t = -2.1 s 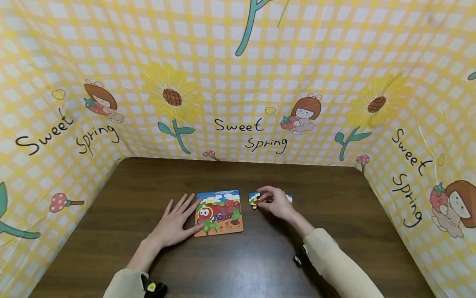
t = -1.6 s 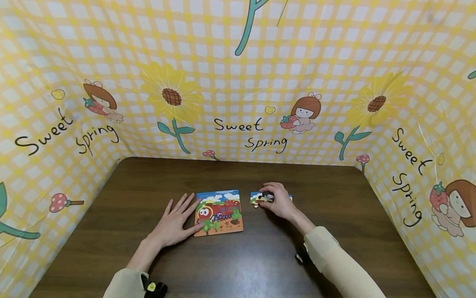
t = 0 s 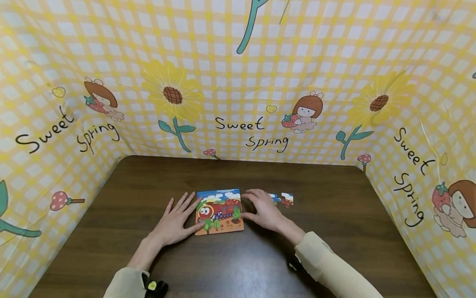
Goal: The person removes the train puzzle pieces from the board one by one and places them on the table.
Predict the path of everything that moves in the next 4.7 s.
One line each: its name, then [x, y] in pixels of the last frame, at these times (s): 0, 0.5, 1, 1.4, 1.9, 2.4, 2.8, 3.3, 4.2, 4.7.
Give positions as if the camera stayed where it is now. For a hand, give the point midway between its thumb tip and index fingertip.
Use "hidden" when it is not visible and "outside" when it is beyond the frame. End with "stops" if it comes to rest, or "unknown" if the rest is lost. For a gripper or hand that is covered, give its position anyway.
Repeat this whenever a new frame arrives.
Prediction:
red train carriage puzzle piece with green edge: [236, 209] [236, 209] [236, 209] [236, 210] [235, 210] [235, 209] [234, 208] [244, 207] [275, 215] [285, 216]
right hand: [233, 203] [225, 207] [223, 207] [222, 208] [221, 209] [222, 208] [223, 208] [236, 207] [267, 214] [276, 216]

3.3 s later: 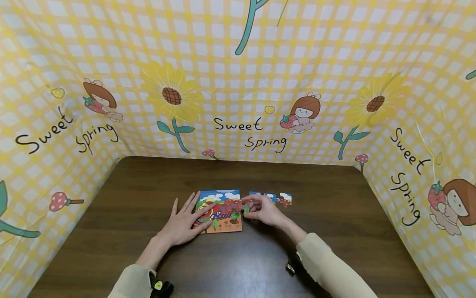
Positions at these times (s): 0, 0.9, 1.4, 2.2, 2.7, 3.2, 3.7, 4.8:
red train carriage puzzle piece with green edge: [242, 207] [273, 215] [283, 216] stops
right hand: [235, 207] [265, 214] [275, 216] [278, 213] [279, 212] [266, 202] [235, 202] [212, 207]

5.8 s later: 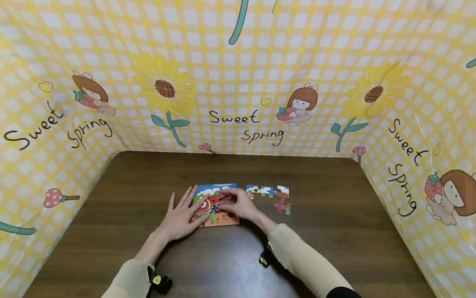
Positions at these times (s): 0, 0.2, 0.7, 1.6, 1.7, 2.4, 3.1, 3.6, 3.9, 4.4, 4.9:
red train body puzzle piece with blue wheels: [216, 203] [216, 202] [230, 196] [266, 206] stops
left hand: [202, 204] [202, 204] [201, 204] [201, 204] [201, 204] [202, 204] [201, 204] [191, 201] stops
right hand: [212, 199] [213, 198] [227, 192] [261, 204] [262, 204] [262, 207] [262, 204] [245, 196] [229, 196] [205, 198] [203, 201]

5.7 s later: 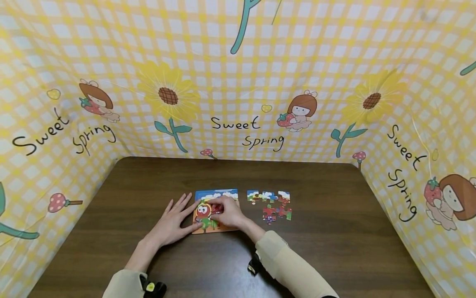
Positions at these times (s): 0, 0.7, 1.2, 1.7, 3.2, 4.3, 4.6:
train face puzzle piece: [203, 210] [203, 209] [203, 211] [203, 211] [236, 205] [251, 215] [251, 216]
right hand: [202, 209] [203, 208] [202, 209] [202, 207] [233, 204] [249, 213] [248, 209]

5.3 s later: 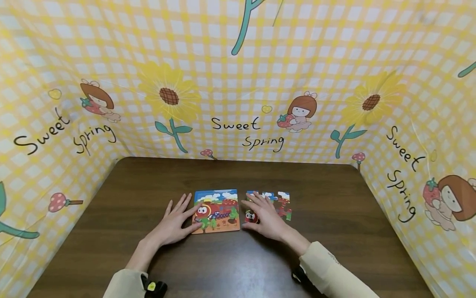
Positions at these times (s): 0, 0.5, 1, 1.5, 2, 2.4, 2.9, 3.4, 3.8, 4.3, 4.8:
orange corner puzzle piece with cactus and rock: [232, 222] [232, 222] [232, 222] [233, 221] [233, 221] [233, 220] [232, 219] [250, 219] [269, 226] [284, 234] [284, 234]
right hand: [234, 212] [225, 216] [222, 222] [221, 218] [220, 216] [219, 217] [221, 215] [241, 215] [261, 223] [273, 230] [274, 231]

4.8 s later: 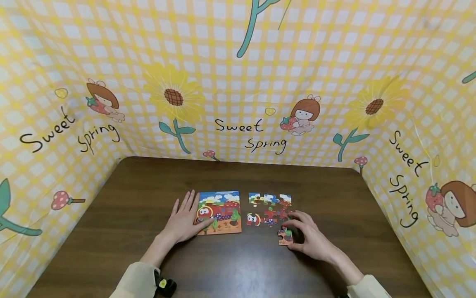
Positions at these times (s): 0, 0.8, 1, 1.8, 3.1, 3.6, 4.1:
right hand: [276, 233] [273, 228] [270, 220] [231, 213] [213, 217] [212, 218] [210, 223]

